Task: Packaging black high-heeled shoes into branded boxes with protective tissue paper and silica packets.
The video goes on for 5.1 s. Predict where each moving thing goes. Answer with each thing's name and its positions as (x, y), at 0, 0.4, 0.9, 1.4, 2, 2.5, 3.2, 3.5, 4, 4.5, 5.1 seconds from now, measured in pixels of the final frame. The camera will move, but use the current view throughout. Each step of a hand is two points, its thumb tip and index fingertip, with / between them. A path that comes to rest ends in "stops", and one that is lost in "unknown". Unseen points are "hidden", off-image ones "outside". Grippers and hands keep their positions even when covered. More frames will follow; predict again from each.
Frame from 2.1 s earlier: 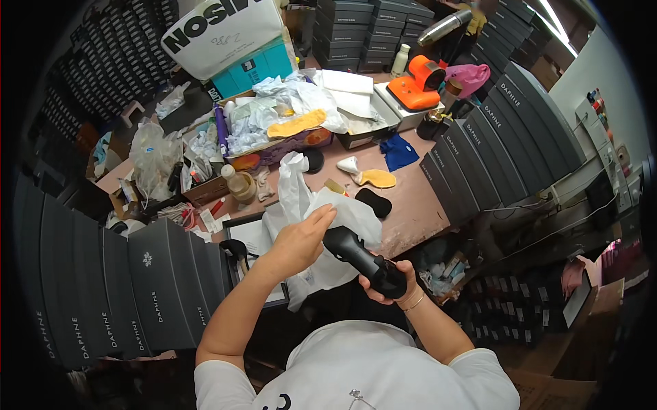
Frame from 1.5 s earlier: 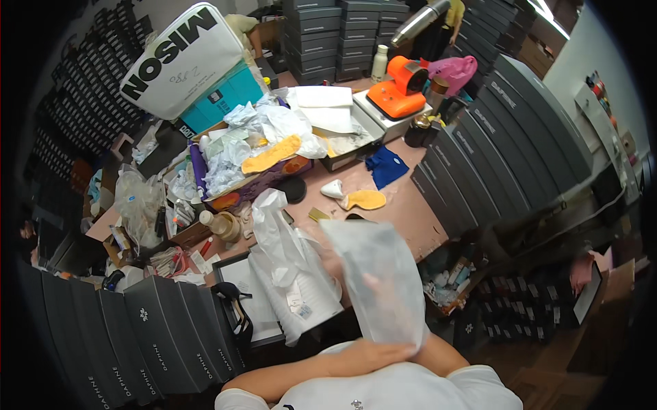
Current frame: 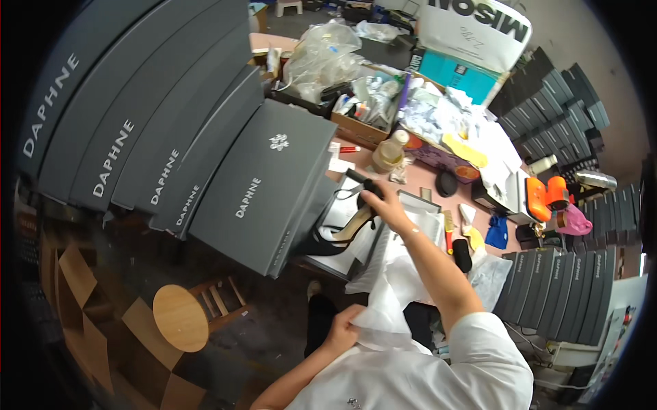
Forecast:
black high-heeled shoe: (344, 223) (394, 217) (333, 211) (421, 223) (469, 296) (425, 261) (453, 256) (450, 261) (437, 277) (484, 252) (397, 211)
translucent white shoe bag: (388, 302) (394, 265) (390, 286) (372, 279) (405, 192) (390, 207) (441, 229) (440, 258) (433, 266) (455, 250) (389, 218)
left hand: (361, 322)/(370, 310) (387, 255)/(400, 252) (382, 300)/(386, 287) (382, 255)/(395, 248) (414, 205)/(411, 201) (393, 216)/(394, 211) (449, 302)/(469, 297) (425, 321)/(439, 302) (401, 232)/(406, 231) (423, 313)/(416, 316) (372, 229)/(371, 220)
right hand: (364, 195)/(368, 185) (412, 260)/(420, 238) (322, 267)/(314, 236) (411, 250)/(416, 204) (459, 349)/(437, 305) (435, 293)/(414, 262) (450, 269)/(440, 249) (432, 275)/(440, 252) (424, 302)/(444, 268) (438, 277)/(458, 255) (378, 254)/(386, 233)

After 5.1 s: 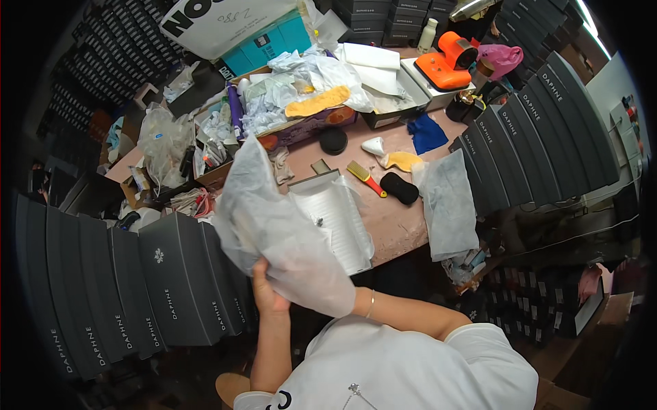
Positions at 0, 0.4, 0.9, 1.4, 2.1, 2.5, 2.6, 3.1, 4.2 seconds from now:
black high-heeled shoe: (449, 205) (449, 205) (449, 205) (449, 205) (447, 211) (442, 168) (403, 209) (324, 250) (335, 225)
translucent white shoe bag: (449, 205) (449, 205) (449, 205) (449, 205) (447, 214) (435, 172) (394, 220) (324, 252) (332, 226)
black high-heeled shoe: (262, 234) (405, 236) (338, 214) (330, 227) hidden hidden hidden hidden hidden
translucent white shoe bag: (277, 234) (406, 234) (336, 221) (331, 223) hidden hidden hidden hidden hidden
white ribbed wrapping sheet: (334, 225) (334, 225) (307, 225) (289, 249) (344, 224) (336, 212) (336, 212) (336, 212) (361, 208)
left hand: (264, 258)/(268, 244) (363, 263)/(363, 242) (315, 250)/(310, 252) (334, 285)/(334, 277) (345, 260)/(342, 229) (344, 204)/(358, 206) (345, 229)/(363, 222) (299, 233)/(280, 216) (350, 242)/(330, 223)
right hand: (275, 277)/(269, 257) (398, 244)/(391, 233) (342, 247)/(340, 238) (333, 262)/(335, 250) (468, 248)/(475, 238) (422, 201)/(406, 187) (355, 284)/(337, 278) (339, 295)/(341, 248) (380, 225)/(375, 211)

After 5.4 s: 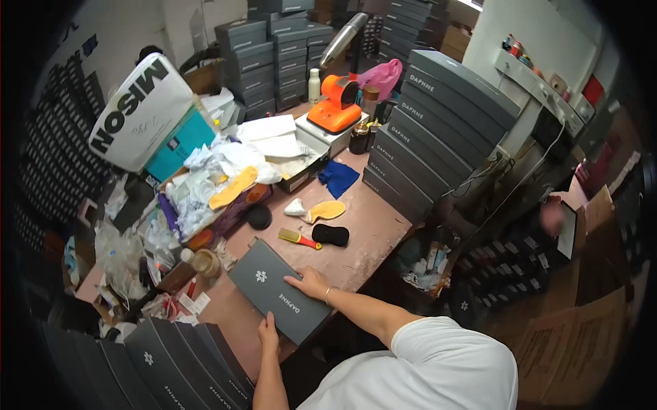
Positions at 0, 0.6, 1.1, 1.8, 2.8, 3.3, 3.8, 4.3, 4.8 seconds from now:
gray shoebox base: (282, 295) (284, 304) (372, 178) (475, 73) hidden hidden hidden hidden hidden
gray DAPHNE shoebox lid: (280, 290) (283, 300) (368, 172) (481, 63) hidden hidden hidden hidden hidden
gray DAPHNE shoebox lid: (162, 371) (162, 371) (162, 371) (162, 371) (285, 301) (232, 321) (241, 325) stops
white ribbed wrapping sheet: hidden hidden hidden hidden hidden (285, 296) (257, 309) (236, 317) (236, 317)
translucent white shoe bag: hidden hidden hidden hidden hidden hidden (270, 281) (270, 281) (287, 285)
paper tags and silica packets: hidden hidden hidden hidden hidden hidden (262, 270) (263, 280) (260, 321)
left hand: (270, 313)/(278, 314) (270, 314)/(270, 318) (336, 208)/(359, 189) (365, 255)/(337, 230) (271, 314)/(278, 314) (255, 328)/(253, 325) (262, 311)/(264, 306) (257, 303)/(271, 294) (261, 317)/(262, 305)
right hand: (288, 280)/(299, 276) (293, 287)/(303, 286) (440, 284)/(444, 203) (553, 151)/(549, 133) (303, 287)/(307, 294) (309, 303)/(304, 289) (279, 327)/(263, 314) (292, 292)/(272, 281) (304, 321)/(304, 314)

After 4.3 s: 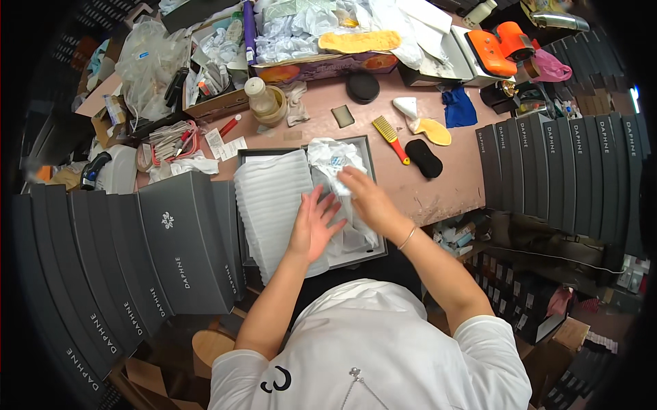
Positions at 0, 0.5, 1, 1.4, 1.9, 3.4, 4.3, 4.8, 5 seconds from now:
white ribbed wrapping sheet: (275, 210) (275, 210) (275, 210) (298, 209) (330, 201) (335, 207) (355, 200) stops
translucent white shoe bag: (339, 179) (342, 180) (394, 201) (400, 163) stops
black high-heeled shoe: hidden (342, 189) (399, 204) (404, 172) stops
translucent white shoe bag: hidden hidden hidden (352, 166) (352, 166) (336, 185) (325, 203) (333, 194) (331, 208)
black high-heeled shoe: hidden hidden hidden hidden hidden (337, 192) (321, 213) (321, 193) (318, 199)
paper tags and silica packets: (338, 174) (306, 223) (314, 206) (333, 218) hidden hidden hidden hidden hidden
left hand: (307, 194)/(328, 188) (303, 213)/(308, 195) (310, 185)/(317, 183) (335, 208)/(330, 201) (343, 202)/(328, 195) (343, 236)/(342, 217) (309, 230)/(310, 207) (346, 227)/(339, 207) (271, 198)/(288, 180)
right hand: (354, 200)/(340, 175) (336, 229)/(340, 220) (395, 214)/(383, 209) (372, 196)/(375, 171) (402, 192)/(394, 187) (355, 198)/(362, 161) (371, 262)/(381, 207) (358, 250)/(361, 219) (366, 262)/(369, 220)

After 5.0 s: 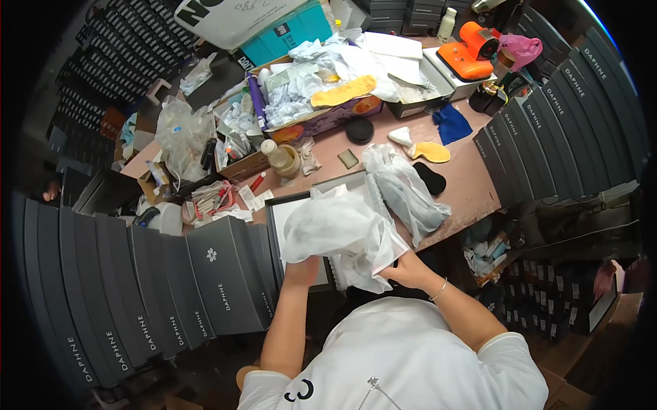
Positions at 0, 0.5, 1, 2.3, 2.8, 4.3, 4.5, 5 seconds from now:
translucent white shoe bag: (339, 231) (260, 259) (287, 204) stops
black high-heeled shoe: (331, 228) (360, 227) (361, 265) (337, 273) (325, 263) (306, 257) (327, 259) (305, 247)
white oval shoe insert: hidden hidden (380, 244) hidden (307, 250) (350, 203) stops
white toe stuffing: hidden hidden hidden hidden hidden (300, 244) (313, 236) (348, 216)
left hand: (291, 231)/(305, 217) (202, 228)/(203, 224) (338, 227)/(360, 230) (308, 257)/(339, 252) (293, 255)/(326, 248) (277, 255)/(312, 252) (298, 252)/(330, 247) (276, 254)/(307, 246)
right hand: (376, 271)/(374, 236) (371, 221)/(367, 219) (378, 214)/(374, 213) (334, 269)/(327, 254) (332, 263)/(328, 241) (348, 246)/(347, 223) (327, 257)/(323, 249) (309, 278)/(314, 263)

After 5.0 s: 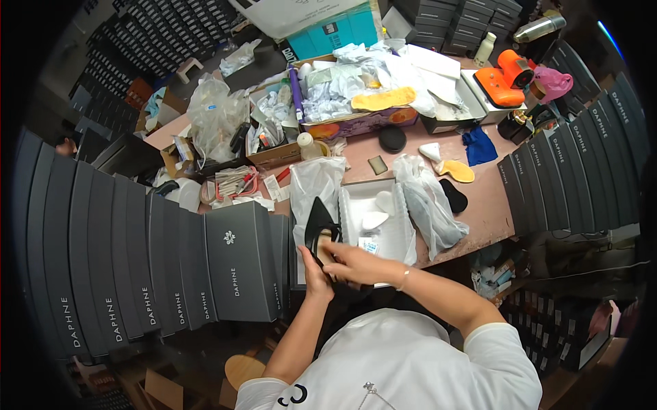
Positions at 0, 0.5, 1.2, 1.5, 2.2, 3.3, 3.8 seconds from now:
black high-heeled shoe: (326, 244) (335, 288) (343, 251) (338, 274) (341, 268) (327, 254) (306, 242)
white oval shoe insert: (385, 201) (385, 201) (334, 225) (327, 250) (328, 248) hidden hidden
left hand: (296, 246)/(327, 243) (308, 282)/(323, 272) (321, 255)/(345, 247) (337, 273)/(343, 273) (329, 267)/(346, 267) (334, 248)/(358, 230) (306, 238)/(303, 229)
right hand: (327, 274)/(332, 261) (307, 272)/(322, 282) (356, 268)/(357, 260) (372, 220)/(358, 205) (378, 237)/(370, 215) (360, 293)/(353, 265) (395, 245)/(396, 223)

